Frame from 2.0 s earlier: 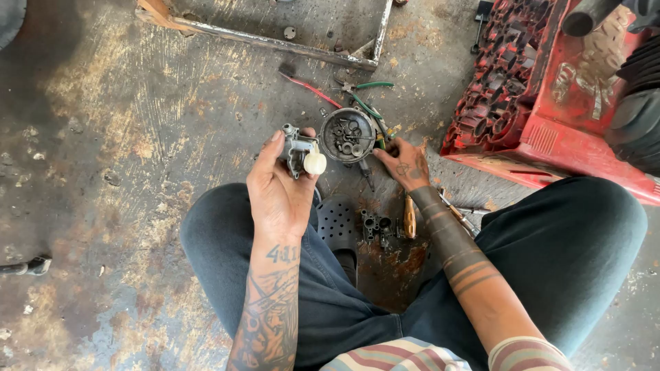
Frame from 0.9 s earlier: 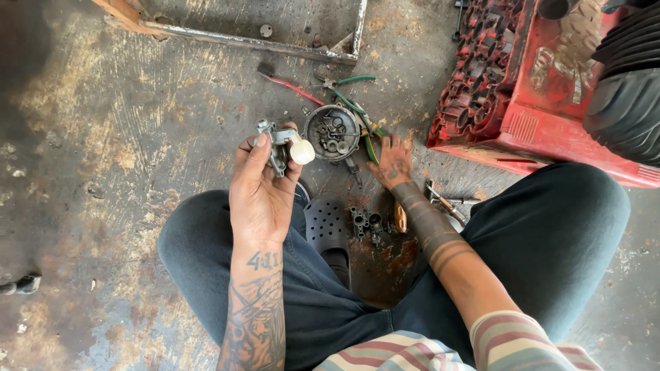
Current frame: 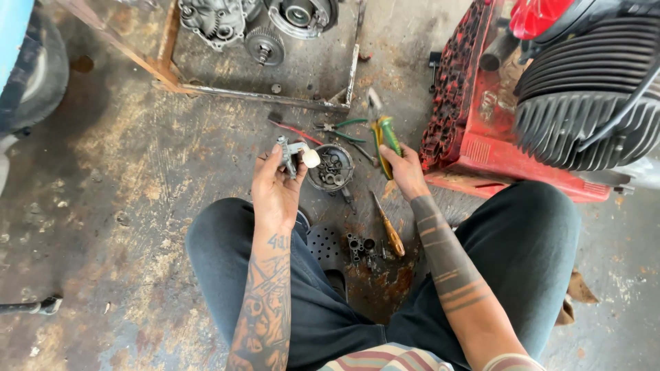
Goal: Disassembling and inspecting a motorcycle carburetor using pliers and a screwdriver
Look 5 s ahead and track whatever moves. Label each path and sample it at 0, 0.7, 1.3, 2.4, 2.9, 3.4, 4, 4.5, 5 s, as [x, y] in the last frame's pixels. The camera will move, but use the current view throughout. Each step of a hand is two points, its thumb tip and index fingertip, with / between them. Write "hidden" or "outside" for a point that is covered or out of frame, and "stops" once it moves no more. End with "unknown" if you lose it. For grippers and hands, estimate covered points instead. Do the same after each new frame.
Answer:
small metal carburetor float cover: [289, 155] [292, 171] [276, 174] [284, 186] [279, 194] [281, 183] [281, 185] [260, 178] [259, 164]
white plastic carburetor float: [310, 158] [309, 162] [298, 165] [309, 171] [311, 176] [312, 175] [310, 176] [272, 166] [268, 149]
green and yellow combination pliers: [381, 124] [365, 187] [343, 214] [350, 215] [349, 221] [344, 214] [346, 221] [365, 190] [354, 176]
left hand: [275, 148]/[274, 156] [308, 179]/[273, 183] [287, 183]/[254, 189] [303, 183]/[270, 178] [299, 184]/[303, 167] [297, 166]/[306, 160] [297, 165]/[306, 159] [240, 155]/[250, 149] [235, 143]/[243, 137]
right hand: [379, 147]/[380, 153] [386, 248]/[385, 233] [385, 268]/[361, 253] [386, 265]/[376, 252] [384, 266]/[373, 256] [377, 256]/[359, 249] [381, 263]/[367, 257] [392, 234]/[374, 225] [365, 201]/[360, 198]

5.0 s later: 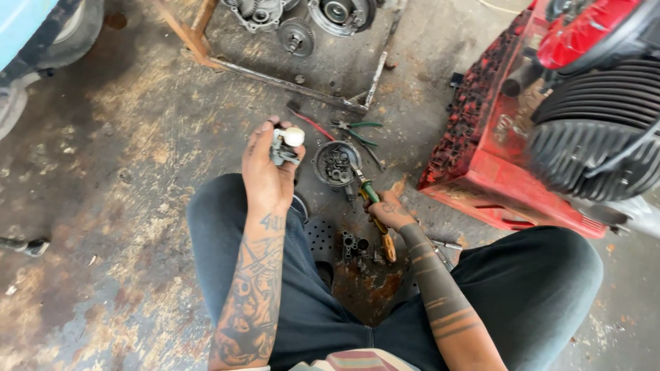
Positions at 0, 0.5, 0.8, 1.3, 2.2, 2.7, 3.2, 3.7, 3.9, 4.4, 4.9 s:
small metal carburetor float cover: [283, 148] [282, 147] [292, 149] [321, 158] [339, 162] [337, 158] [336, 155] [338, 158] [336, 157] [328, 154] [344, 167]
white plastic carburetor float: [294, 136] [295, 136] [306, 138] [335, 151] [358, 158] [365, 156] [365, 154] [369, 153] [368, 153] [369, 155] [379, 167]
green and yellow combination pliers: [364, 184] [390, 170] [400, 183] hidden hidden hidden hidden hidden hidden hidden hidden
left hand: [264, 124]/[273, 120] [268, 122]/[276, 120] [282, 126]/[290, 123] [317, 135]/[323, 134] [344, 144]/[351, 142] [354, 155]/[351, 142] [355, 156]/[351, 143] [356, 157]/[353, 143] [354, 157]/[350, 143] [345, 155]/[339, 142] [358, 168]/[362, 154]
right hand: [371, 210]/[367, 206] [382, 185]/[391, 186] [395, 208]/[403, 201] [365, 151]/[362, 129] [355, 166]/[363, 152] [359, 163]/[368, 151] [361, 162]/[367, 147] [371, 159]/[376, 150] [369, 161]/[376, 149] [374, 157]/[377, 149] [388, 148]/[366, 145]

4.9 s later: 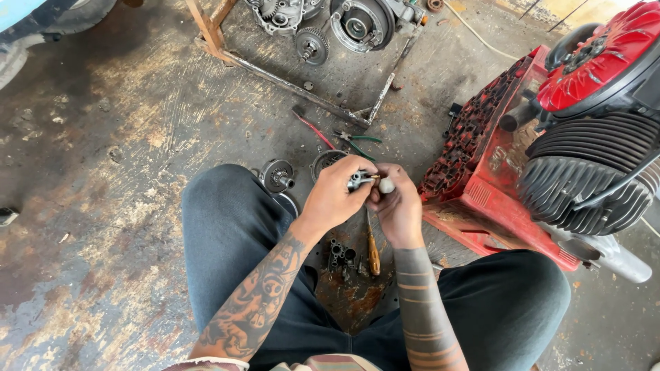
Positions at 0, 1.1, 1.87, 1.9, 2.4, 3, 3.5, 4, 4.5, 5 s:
small metal carburetor float cover: [358, 180] [315, 164] [318, 159] [317, 159] [333, 154] [355, 155] [374, 155] [392, 154] [368, 195] hidden
white plastic carburetor float: [387, 185] [360, 218] [348, 209] [346, 204] hidden hidden hidden hidden hidden hidden
left hand: [370, 183]/[377, 171] [312, 150]/[303, 143] [315, 154]/[309, 141] [315, 154]/[308, 141] [317, 148]/[344, 122] [335, 175]/[354, 118] [365, 166]/[367, 133] [375, 165]/[385, 147] [346, 131]/[354, 123] [358, 130]/[361, 125]
right hand: [398, 168]/[376, 163] [361, 204]/[357, 212] [348, 198]/[350, 203] [346, 194]/[350, 199] [363, 158]/[357, 151] [357, 175]/[369, 163] [378, 165]/[375, 167] [393, 158]/[383, 161] [376, 191]/[365, 205] [357, 193]/[355, 206]

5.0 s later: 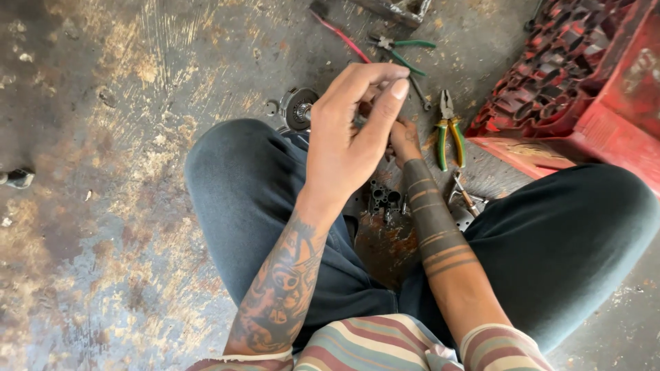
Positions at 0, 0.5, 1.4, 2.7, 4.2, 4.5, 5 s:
wooden-handled screwdriver: [415, 192] [415, 192] [415, 192] [415, 192] [410, 264] [420, 261] [455, 254]
gray metal carburetor body: [385, 198] [385, 198] [374, 191] [475, 244] [287, 220] [384, 269] [436, 291]
left hand: [395, 87]/[399, 71] [399, 88]/[400, 73] [418, 96]/[427, 79] [394, 131]/[420, 131] [215, 112]/[287, 50] [276, 131]/[365, 67] [332, 144]/[384, 88]
right hand: [383, 117]/[381, 131] [375, 137]/[385, 128] [360, 195]/[380, 168] [471, 187]/[459, 140] [414, 252]/[387, 248] [377, 243]/[369, 206] [438, 209]/[425, 182]

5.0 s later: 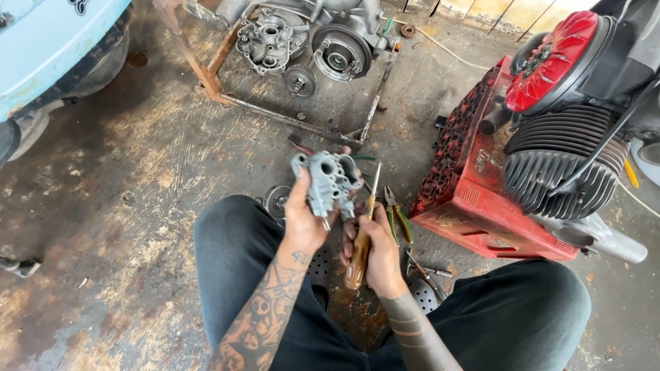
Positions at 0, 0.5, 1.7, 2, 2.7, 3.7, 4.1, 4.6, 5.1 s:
wooden-handled screwdriver: [366, 226] [332, 255] [329, 240] [321, 235] [338, 224] [328, 257] stops
gray metal carburetor body: [327, 182] [269, 167] [276, 167] [270, 169] [270, 173] [260, 172] stops
left hand: [300, 168]/[329, 148] [228, 160]/[262, 138] [241, 160]/[271, 140] [234, 162]/[267, 139] [259, 163]/[269, 139] [218, 159]/[257, 144] [225, 162]/[263, 145] stops
right hand: [365, 217]/[359, 206] [329, 264]/[311, 218] [329, 253]/[320, 210] [324, 258]/[316, 214] [340, 232]/[335, 194] [333, 246]/[308, 218] [331, 245]/[294, 229] [329, 244]/[294, 228] [333, 222]/[335, 258]

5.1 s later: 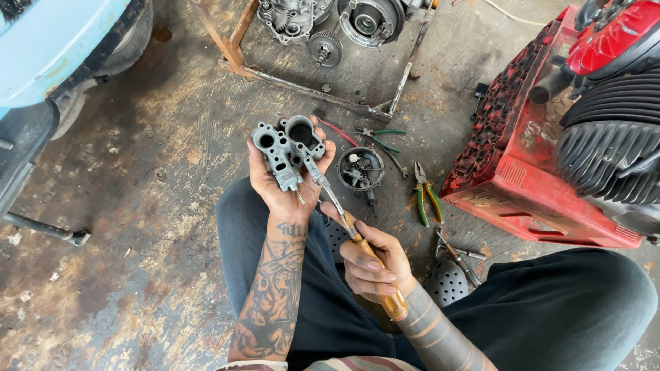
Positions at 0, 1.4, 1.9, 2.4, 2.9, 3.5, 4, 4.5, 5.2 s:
wooden-handled screwdriver: [357, 237] [372, 217] [391, 210] [434, 205] [457, 220] [485, 230] outside outside outside
gray metal carburetor body: [287, 149] [304, 150] [348, 165] [382, 180] [402, 201] [432, 225] [409, 168] [386, 158] [77, 159]
left hand: [245, 140]/[284, 118] [273, 141]/[300, 119] [316, 146]/[348, 135] [367, 179]/[371, 157] [406, 210]/[404, 167] [438, 224]/[442, 210] [397, 159]/[412, 140] [362, 148]/[397, 133] outside/[75, 99]
right hand: [363, 204]/[365, 243] [360, 220]/[374, 221] [370, 204]/[363, 194] [397, 204]/[409, 192] [412, 220]/[427, 209] [448, 251]/[455, 216] outside outside outside

